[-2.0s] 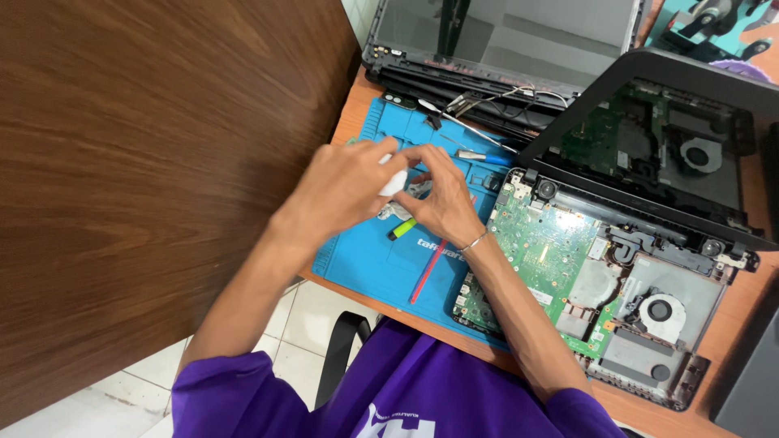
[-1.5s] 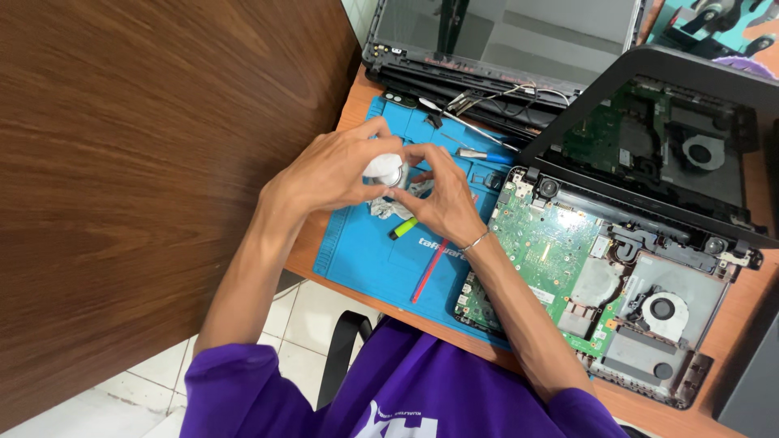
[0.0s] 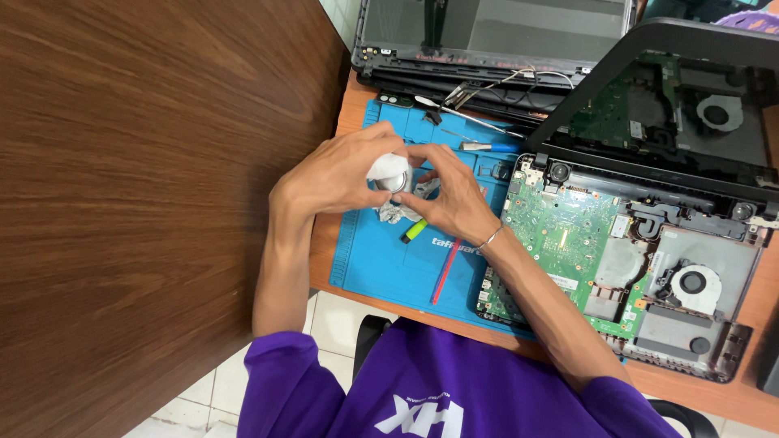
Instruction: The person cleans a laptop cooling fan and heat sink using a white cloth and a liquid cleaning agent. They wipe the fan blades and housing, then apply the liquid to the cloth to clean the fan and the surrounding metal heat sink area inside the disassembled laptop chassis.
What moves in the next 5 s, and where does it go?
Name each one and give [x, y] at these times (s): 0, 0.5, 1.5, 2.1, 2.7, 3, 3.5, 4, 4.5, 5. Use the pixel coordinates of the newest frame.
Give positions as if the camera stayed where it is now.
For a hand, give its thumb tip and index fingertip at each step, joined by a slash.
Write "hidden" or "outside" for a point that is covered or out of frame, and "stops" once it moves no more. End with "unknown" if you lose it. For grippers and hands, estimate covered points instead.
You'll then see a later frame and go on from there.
white cleaning cloth: [386, 168] [377, 163] [370, 192] [372, 193] [372, 196] [367, 202] [355, 213] [355, 216] [434, 224] [557, 275]
silver laptop cooling fan: [694, 286] [694, 286] [694, 286] [694, 286] [694, 286] [694, 286] [694, 286] [694, 286] [694, 286] [700, 314]
left hand: [384, 199]/[401, 163] [389, 182]/[388, 164] [388, 196]/[390, 179] [387, 200]/[395, 176] [388, 203]/[394, 178] [388, 202]/[393, 183] [365, 206]/[369, 192] [359, 211]/[363, 198] [440, 222]/[446, 212] [565, 274]/[574, 265]
right hand: [397, 199]/[402, 154] [400, 202]/[402, 156] [400, 203]/[403, 154] [399, 202]/[404, 157] [400, 204]/[402, 154] [399, 204]/[398, 149] [399, 206]/[399, 163] [398, 209]/[400, 168] [534, 269]/[554, 239] [648, 318]/[691, 299]

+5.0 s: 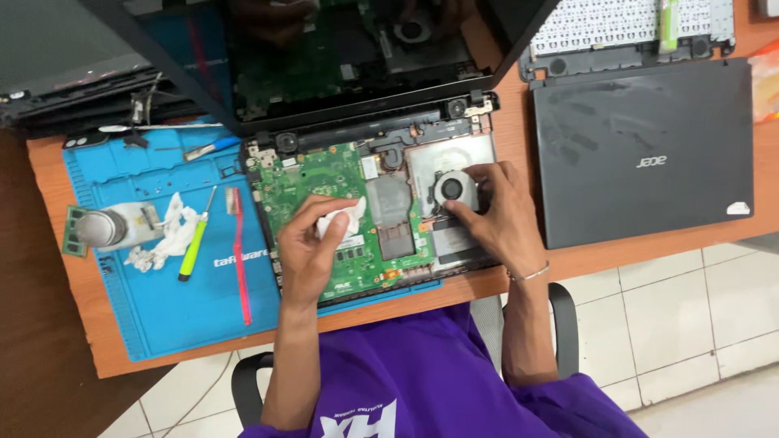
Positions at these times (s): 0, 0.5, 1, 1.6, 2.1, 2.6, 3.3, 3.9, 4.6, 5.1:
white cleaning cloth: [343, 220] [388, 213] [396, 189] [395, 172] [414, 174] [415, 173] [418, 172] [422, 165] [421, 175] [420, 172]
silver laptop cooling fan: [454, 191] [459, 195] [454, 169] [458, 162] [461, 163] [464, 167] [459, 173] [451, 176] stops
left hand: [348, 216]/[354, 202] [394, 210]/[402, 197] [408, 185]/[418, 168] [414, 178]/[429, 158] [416, 176]/[439, 164] [414, 191]/[431, 164] [414, 189]/[431, 164] [416, 183]/[431, 158] [421, 191]/[433, 163] [424, 187]/[435, 159]
right hand: [450, 206]/[471, 172] [455, 197]/[459, 183] [450, 164]/[441, 157] [448, 168]/[440, 156] [452, 170]/[441, 161] [455, 174]/[442, 162] [447, 181]/[438, 174] [440, 187]/[434, 180] [448, 183]/[439, 172] [441, 188]/[433, 178]

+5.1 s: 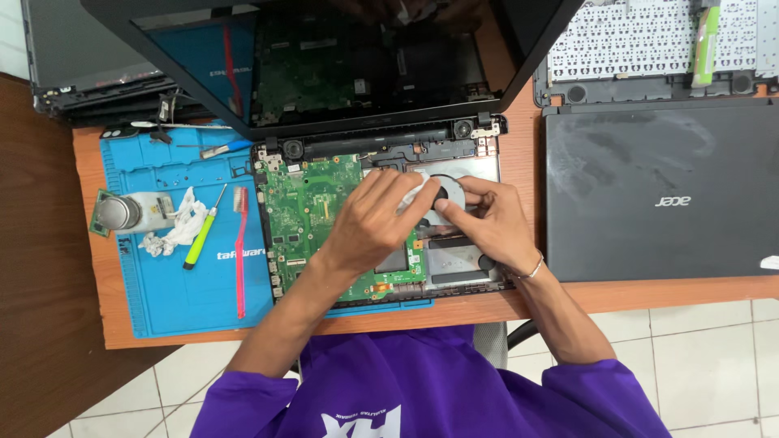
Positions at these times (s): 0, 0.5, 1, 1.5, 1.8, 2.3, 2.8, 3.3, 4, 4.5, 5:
white cleaning cloth: [413, 189] [414, 192] [434, 183] [436, 184] [425, 183] [419, 176] [418, 182] [414, 172] [427, 188] stops
silver laptop cooling fan: [443, 198] [444, 199] [444, 200] [443, 200] [440, 199] [437, 195] [441, 189] [436, 183] stops
left hand: [416, 204]/[428, 177] [421, 205]/[430, 183] [427, 205]/[438, 185] [430, 210]/[439, 186] [425, 205]/[435, 179] [415, 194]/[432, 170] [423, 194]/[436, 169] [419, 186]/[431, 160] [434, 206]/[445, 180] stops
right hand: [439, 205]/[434, 194] [438, 206]/[436, 196] [437, 207]/[438, 199] [435, 208]/[432, 197] [437, 208]/[435, 200] [434, 212]/[435, 188] [439, 202]/[439, 193] [438, 207]/[436, 185] [464, 179]/[442, 180] [466, 177]/[446, 179] [462, 180]/[445, 188]

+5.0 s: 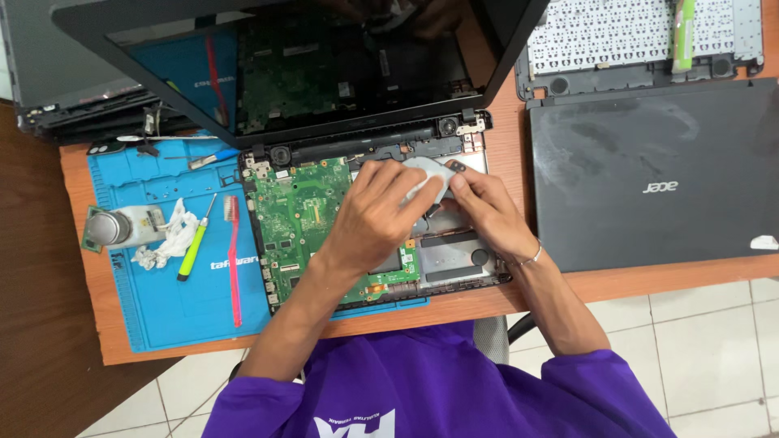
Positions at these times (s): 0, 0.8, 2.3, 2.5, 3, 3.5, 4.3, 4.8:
white cleaning cloth: [420, 186] [431, 179] [423, 186] [424, 185] [438, 183] [412, 181] stops
silver laptop cooling fan: [426, 179] [435, 187] [441, 165] [443, 164] [438, 165] [446, 166] [451, 173] [449, 175]
right hand: [451, 178]/[434, 187] [435, 208]/[426, 191] [468, 171]/[453, 169] [471, 170]/[453, 163] [465, 172]/[450, 169] [474, 171]/[457, 170] [450, 183]/[453, 159] [449, 189]/[454, 163]

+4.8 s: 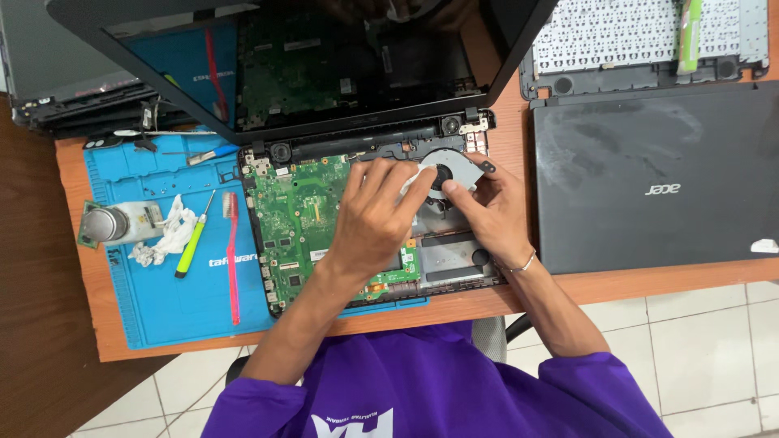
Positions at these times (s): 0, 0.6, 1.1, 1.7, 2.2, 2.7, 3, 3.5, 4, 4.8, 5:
white cleaning cloth: [415, 176] [411, 185] [412, 185] [418, 177] [419, 179] [410, 174] [409, 173] [404, 173] [414, 177] [413, 183] [425, 196]
left hand: [413, 192]/[427, 167] [407, 204]/[425, 172] [406, 205]/[426, 173] [420, 192]/[434, 167] [422, 190]/[432, 169] [405, 194]/[426, 163] [412, 190]/[428, 160] [410, 185]/[420, 161] [414, 195]/[431, 169] [411, 195]/[436, 173] [418, 216]/[446, 185]
right hand: [447, 187]/[453, 161] [450, 182]/[454, 157] [448, 181]/[451, 159] [445, 183]/[449, 155] [442, 188]/[447, 157] [448, 190]/[451, 161] [441, 191]/[442, 166] [441, 194]/[442, 168] [436, 195]/[437, 175] [447, 195]/[441, 165] [448, 197]/[441, 164]

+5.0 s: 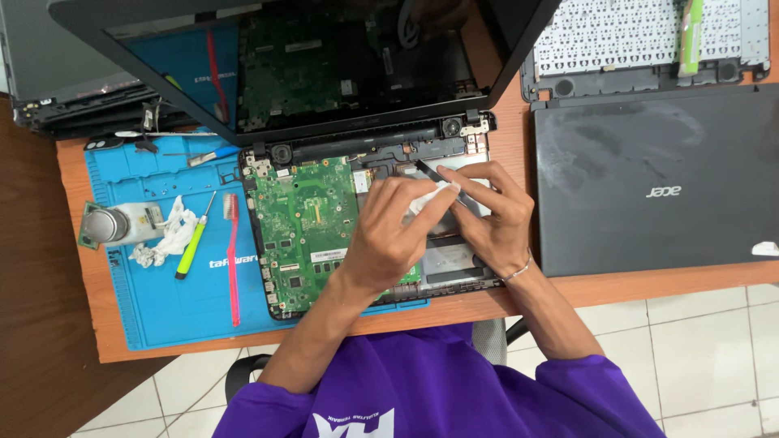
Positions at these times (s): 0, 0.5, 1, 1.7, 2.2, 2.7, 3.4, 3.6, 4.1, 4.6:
white cleaning cloth: [428, 197] [414, 197] [429, 204] [389, 194] [395, 207] [394, 209] [399, 203] [393, 204] [405, 200] [407, 205]
silver laptop cooling fan: [444, 184] [447, 194] [448, 202] [446, 194] [449, 212] [444, 214] [433, 218] [432, 220] stops
left hand: [421, 216]/[449, 186] [415, 212]/[434, 193] [426, 214]/[451, 203] [402, 202]/[413, 185] [396, 220]/[420, 205] [392, 222]/[416, 203] [393, 217]/[419, 198] [383, 222]/[409, 203] [404, 211]/[428, 193] [424, 210]/[428, 189]
right hand: [451, 198]/[445, 165] [458, 201]/[439, 177] [457, 209]/[438, 183] [473, 211]/[451, 187] [462, 216]/[459, 211] [463, 212]/[454, 208] [449, 216]/[443, 211] [448, 216]/[441, 213] [449, 213]/[445, 214] [463, 213]/[450, 215]

